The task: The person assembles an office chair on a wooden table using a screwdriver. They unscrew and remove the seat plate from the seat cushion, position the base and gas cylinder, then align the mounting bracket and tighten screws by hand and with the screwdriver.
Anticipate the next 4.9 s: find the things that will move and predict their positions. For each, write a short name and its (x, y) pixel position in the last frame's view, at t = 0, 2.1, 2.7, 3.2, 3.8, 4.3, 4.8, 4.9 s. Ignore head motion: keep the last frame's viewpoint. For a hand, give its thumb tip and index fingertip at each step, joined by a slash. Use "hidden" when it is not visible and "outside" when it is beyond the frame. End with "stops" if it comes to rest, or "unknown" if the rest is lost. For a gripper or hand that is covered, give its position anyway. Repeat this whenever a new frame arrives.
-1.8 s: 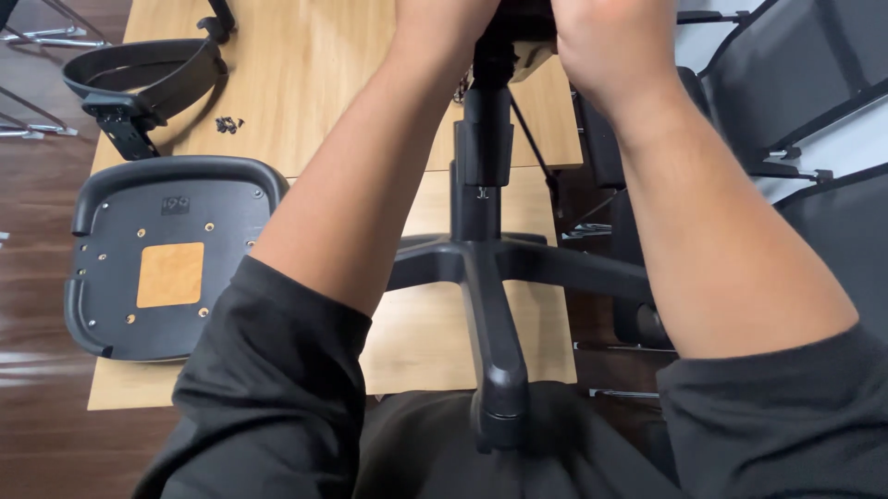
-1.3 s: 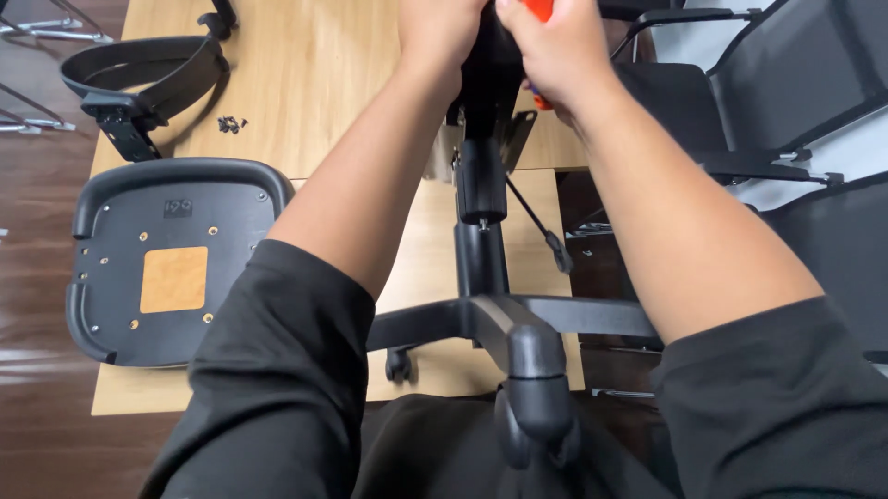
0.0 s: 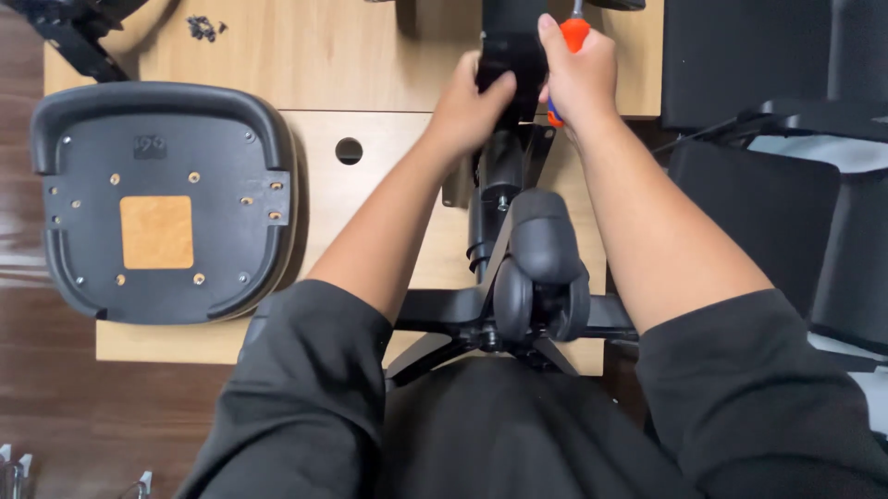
orange and blue screwdriver: (570, 49) hidden (564, 219) (555, 238) (563, 252) (570, 254) (577, 244) (572, 250)
black office chair frame with wheeled base: (491, 236) (548, 212) (555, 223) (544, 219) stops
black cylindrical tension knob: (501, 169) (567, 127) (576, 144) (566, 158) (558, 158) stops
small silver screw: (502, 204) (569, 155) hidden hidden (556, 173) stops
left hand: (505, 73)/(499, 64) (536, 173)/(557, 124) (532, 173)/(587, 127) (548, 169)/(575, 148) stops
right hand: (541, 22)/(546, 51) (513, 94)/(537, 87) (552, 225)/(565, 220) (540, 248)/(561, 234) (550, 264)/(569, 247) (557, 268)/(572, 252) (575, 252)/(582, 265) (563, 264)/(585, 260)

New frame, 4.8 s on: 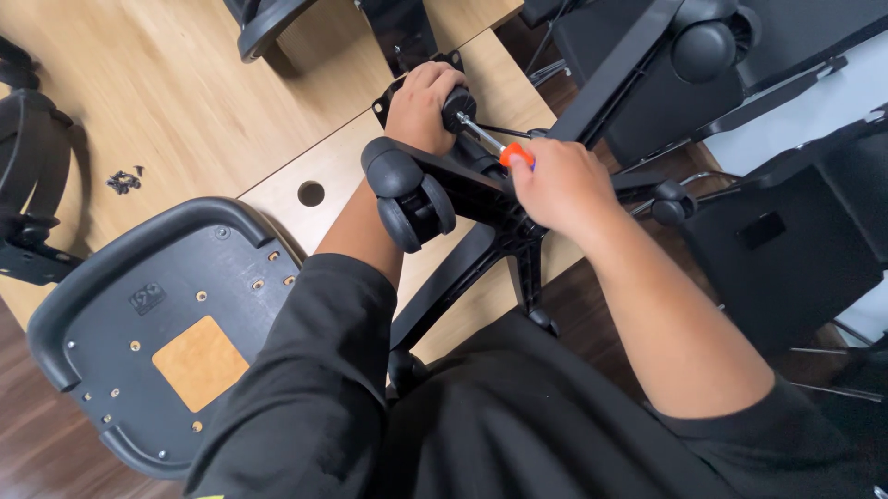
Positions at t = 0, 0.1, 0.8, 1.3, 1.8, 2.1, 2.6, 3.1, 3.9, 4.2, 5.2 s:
orange and blue screwdriver: (513, 155) (512, 160) (524, 144) (523, 142) (517, 143) (520, 144) (514, 144) (514, 144) (460, 101) (265, 61) (261, 147)
black cylindrical tension knob: (455, 107) (455, 106) (454, 96) (451, 94) (447, 92) (438, 79) stops
small silver screw: (462, 118) (462, 117) (472, 118) (468, 116) (467, 117) (463, 117) (459, 110) (460, 111) (345, 86) (235, 112) hidden
left hand: (453, 111)/(463, 86) (452, 113)/(462, 85) (465, 123)/(471, 106) (469, 120)/(467, 107) (467, 122)/(459, 111) (458, 119)/(449, 115) (456, 104)/(466, 111) (456, 102)/(474, 103) (348, 82)/(353, 68) (239, 103)/(241, 97) (148, 188)/(140, 183)
right hand: (515, 161)/(528, 171) (512, 174)/(527, 162) (550, 140)/(567, 128) (542, 152)/(560, 127) (530, 161)/(550, 132) (535, 154)/(555, 129) (527, 156)/(548, 131) (529, 161)/(548, 133) (500, 110)/(503, 99) (304, 47)/(306, 30) (279, 140)/(283, 134)

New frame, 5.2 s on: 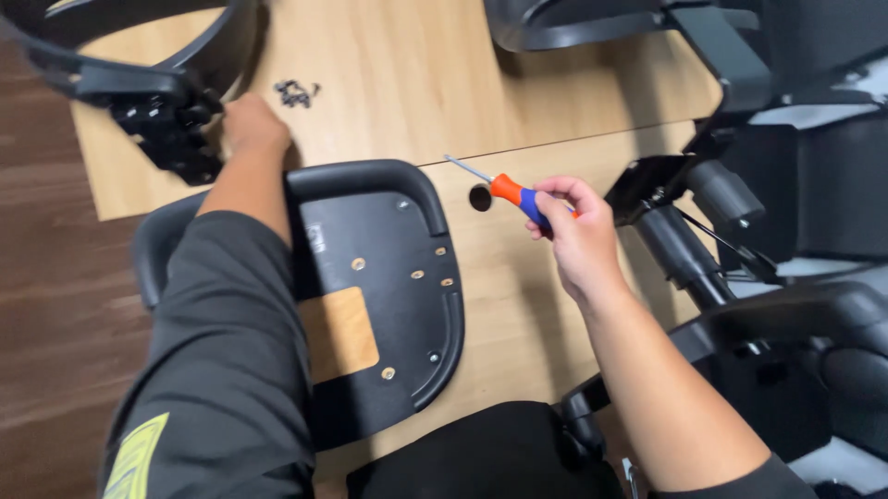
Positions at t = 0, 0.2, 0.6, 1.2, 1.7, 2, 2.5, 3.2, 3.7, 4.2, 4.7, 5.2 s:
orange and blue screwdriver: (509, 190) (521, 197) (570, 198) outside (812, 287) (817, 293) (804, 300) (793, 298) (788, 295) (804, 254) (570, 215) (478, 255)
black office chair frame with wheeled base: (677, 249) (677, 249) (677, 249) (677, 249) (641, 267) (645, 278) (640, 278) (634, 273) (635, 273) (621, 270) (621, 270) (618, 278)
black cylindrical tension knob: (724, 194) (724, 194) (724, 194) (692, 212) (685, 215) (680, 225) (676, 231) (660, 220) (654, 219) (633, 209) (633, 209) (641, 222)
left hand: (272, 127)/(261, 116) (281, 136)/(266, 129) (337, 90)/(331, 79) (690, 173)/(648, 199) (681, 190)/(663, 198) (669, 187)/(669, 195) (682, 190)/(669, 205) (674, 195)/(663, 200) (669, 194)/(660, 200) (638, 183)/(626, 206) (566, 184)/(569, 174) (482, 229)/(480, 229)
right hand: (540, 197)/(539, 189) (554, 203)/(553, 196) (608, 214)/(605, 201) outside (802, 313)/(816, 299) (810, 317)/(822, 305) (797, 324)/(808, 314) (784, 325)/(800, 315) (782, 324)/(790, 311) (810, 275)/(819, 264) (685, 221)/(684, 209) (637, 203)/(628, 225)

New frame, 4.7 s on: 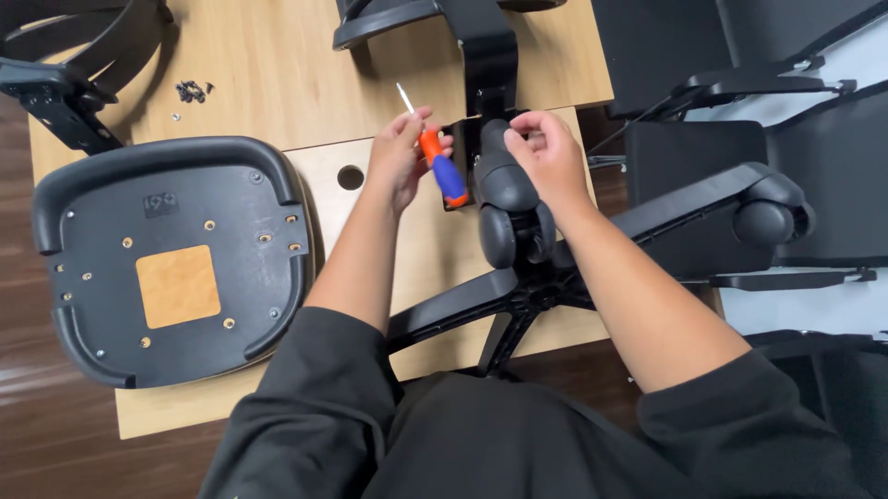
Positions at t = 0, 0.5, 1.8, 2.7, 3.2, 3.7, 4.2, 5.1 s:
orange and blue screwdriver: (433, 148) (399, 213) hidden hidden hidden hidden hidden hidden
black cylindrical tension knob: (497, 141) (513, 160) (516, 152) (513, 157) (508, 147) (507, 150) (512, 151) (506, 142)
left hand: (417, 115)/(430, 110) (402, 187)/(403, 189) (489, 145)/(493, 126) (484, 143)/(488, 129) stops
right hand: (507, 136)/(511, 127) (501, 139)/(506, 166) (494, 156)/(507, 163) (497, 150)/(503, 162) (487, 155)/(507, 158) (490, 127)/(481, 146) (512, 123)/(489, 153) (481, 134)/(485, 153)

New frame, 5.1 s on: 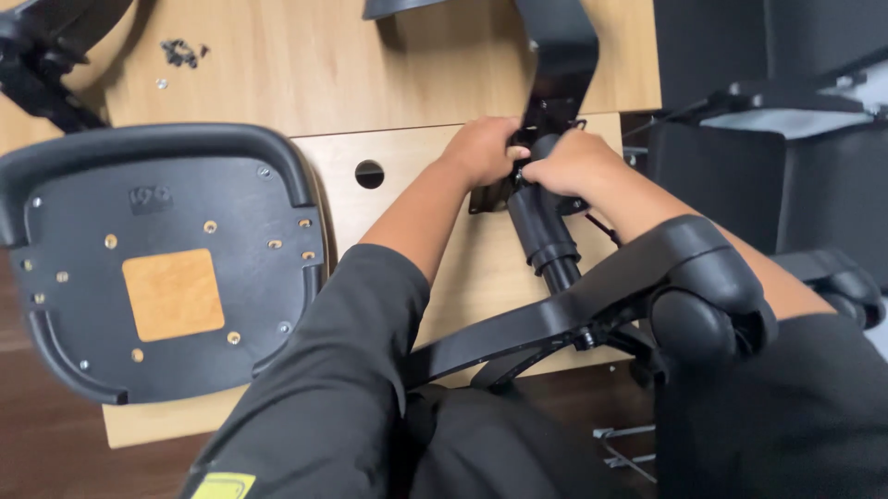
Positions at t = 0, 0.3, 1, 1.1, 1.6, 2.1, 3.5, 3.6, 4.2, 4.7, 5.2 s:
right hand: (529, 157)/(524, 172) (549, 150)/(523, 166) (553, 143)/(530, 166) (530, 160)/(526, 171) (553, 145)/(533, 168) (549, 151)/(532, 172) (528, 165)/(544, 168) (525, 180)/(554, 168) (525, 180)/(561, 177) (526, 169)/(546, 179) (529, 166)/(548, 173)

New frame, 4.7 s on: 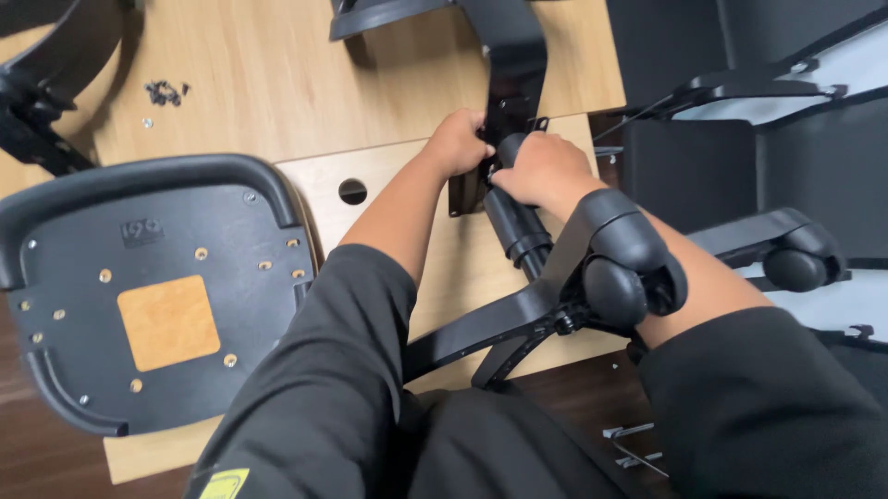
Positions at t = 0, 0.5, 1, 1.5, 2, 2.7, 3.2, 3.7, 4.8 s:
right hand: (498, 164)/(520, 174) (502, 163)/(522, 169) (499, 145)/(511, 162) (524, 137)/(516, 183) (530, 141)/(519, 166) (521, 141)/(506, 175) (524, 154)/(538, 160) (547, 134)/(534, 154) (527, 159)/(548, 157)

